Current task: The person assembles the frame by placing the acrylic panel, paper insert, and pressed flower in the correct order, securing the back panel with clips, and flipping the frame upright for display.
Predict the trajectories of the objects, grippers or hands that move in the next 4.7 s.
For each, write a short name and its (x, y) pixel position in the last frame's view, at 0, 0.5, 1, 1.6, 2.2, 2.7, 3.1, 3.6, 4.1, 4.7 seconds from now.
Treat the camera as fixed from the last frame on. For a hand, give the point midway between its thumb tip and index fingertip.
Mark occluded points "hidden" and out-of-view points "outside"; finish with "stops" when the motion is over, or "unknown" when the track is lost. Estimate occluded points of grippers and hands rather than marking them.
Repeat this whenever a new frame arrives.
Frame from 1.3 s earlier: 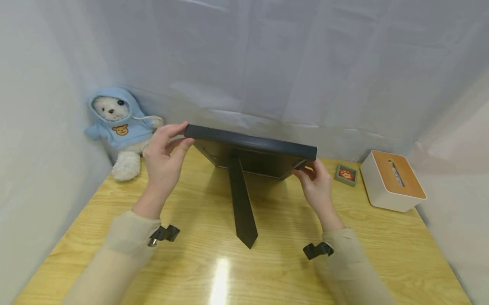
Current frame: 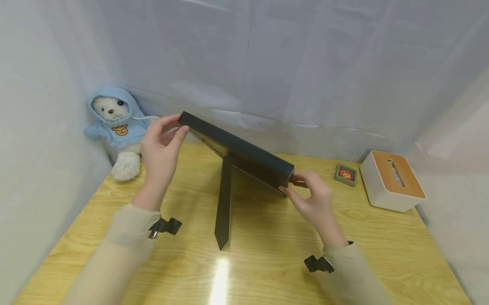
black picture frame with pressed flower: (241, 157) (237, 159) (234, 159) (226, 157) (235, 154) (237, 153) (237, 155) (239, 166) (248, 169) hidden
left hand: (181, 124) (194, 129) (225, 157) (206, 151) (203, 142) (198, 150) (200, 151) (194, 144) (194, 135) unknown
right hand: (277, 182) (267, 192) (256, 197) (240, 195) (228, 193) (218, 184) (216, 182) (236, 173) (282, 158) unknown

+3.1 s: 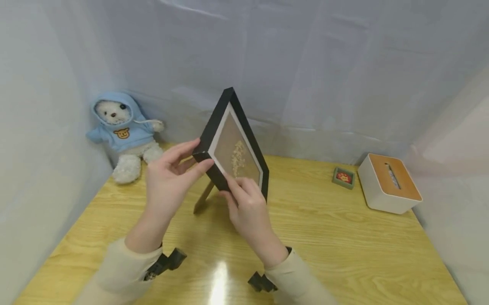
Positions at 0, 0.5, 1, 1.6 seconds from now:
black picture frame with pressed flower: (236, 156) (238, 167) (247, 171) hidden
left hand: (200, 152) (195, 145) (194, 137) unknown
right hand: (216, 182) (235, 174) (281, 160) unknown

